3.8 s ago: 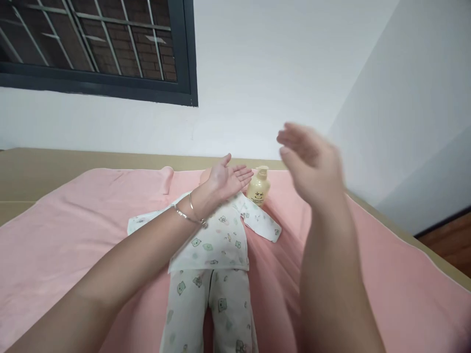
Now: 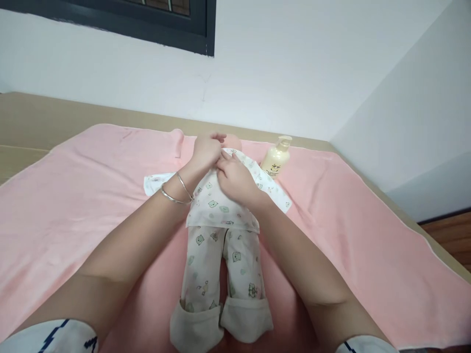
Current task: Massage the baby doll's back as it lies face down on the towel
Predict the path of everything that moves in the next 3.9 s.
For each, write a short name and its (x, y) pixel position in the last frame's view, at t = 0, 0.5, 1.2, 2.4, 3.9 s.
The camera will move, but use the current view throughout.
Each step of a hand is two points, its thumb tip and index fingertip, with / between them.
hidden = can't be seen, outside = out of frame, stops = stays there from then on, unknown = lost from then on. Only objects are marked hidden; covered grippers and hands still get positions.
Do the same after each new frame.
left hand: (218, 149)/(227, 138) (215, 161)/(220, 157) (216, 159)/(216, 150) (218, 166)/(223, 173) (221, 162)/(220, 168)
right hand: (222, 166)/(209, 164) (223, 172)/(227, 157) (222, 172)/(221, 157) (227, 166)/(233, 157) (230, 170)/(227, 175)

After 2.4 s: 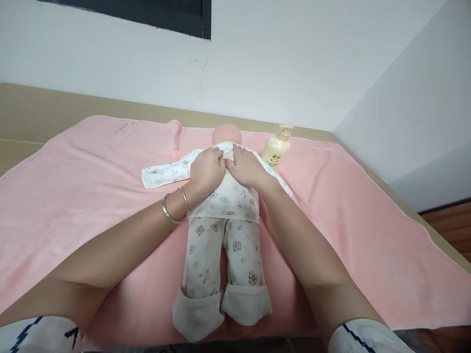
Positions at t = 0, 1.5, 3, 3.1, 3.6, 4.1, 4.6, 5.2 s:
right hand: (226, 157)/(232, 148) (229, 161)/(227, 166) (228, 153)/(233, 144) (228, 153)/(234, 143) (226, 163)/(229, 164) (230, 156)/(234, 151) (232, 153)/(234, 157) (228, 154)/(232, 150)

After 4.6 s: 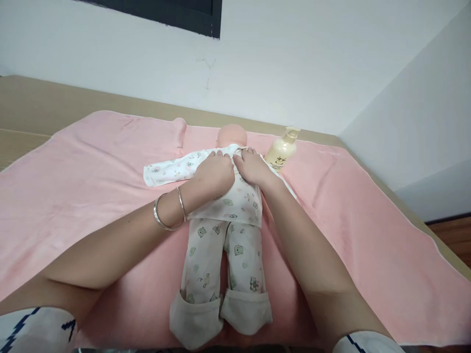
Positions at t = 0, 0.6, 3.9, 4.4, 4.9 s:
baby doll in white patterned pajamas: (227, 203) (227, 202) (227, 200) (237, 206) (237, 206)
left hand: (228, 163)/(226, 168) (224, 150)/(223, 156) (225, 148)/(220, 134) (278, 120)/(279, 129) (270, 106)/(276, 125)

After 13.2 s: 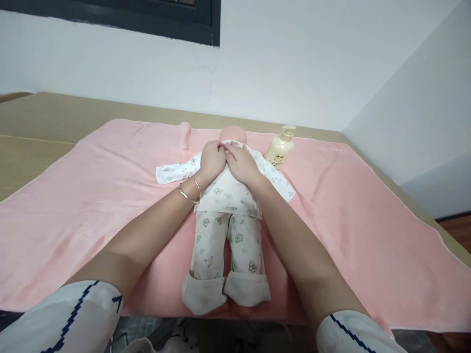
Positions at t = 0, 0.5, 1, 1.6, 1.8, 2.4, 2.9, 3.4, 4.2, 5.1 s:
left hand: (220, 149)/(225, 149) (221, 151)/(227, 150) (218, 151)/(224, 151) (225, 152)/(224, 158) (226, 151)/(224, 154) (224, 153)/(224, 164) (225, 151)/(225, 159) (225, 158)/(225, 161) (225, 156)/(225, 163) (226, 152)/(226, 155)
right hand: (228, 151)/(221, 144) (227, 157)/(228, 145) (224, 162)/(222, 147) (233, 152)/(243, 154) (232, 159)/(237, 165) (232, 159)/(237, 161) (232, 152)/(238, 152) (231, 153)/(239, 150) (233, 152)/(238, 152) (233, 151)/(238, 147)

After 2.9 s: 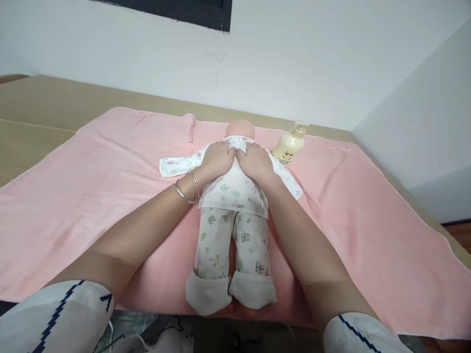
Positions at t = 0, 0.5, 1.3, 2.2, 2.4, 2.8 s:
right hand: (239, 147)/(245, 147) (239, 148)/(246, 144) (240, 147)/(244, 147) (240, 146)/(245, 142) (240, 146)/(245, 142) (239, 151)/(241, 157)

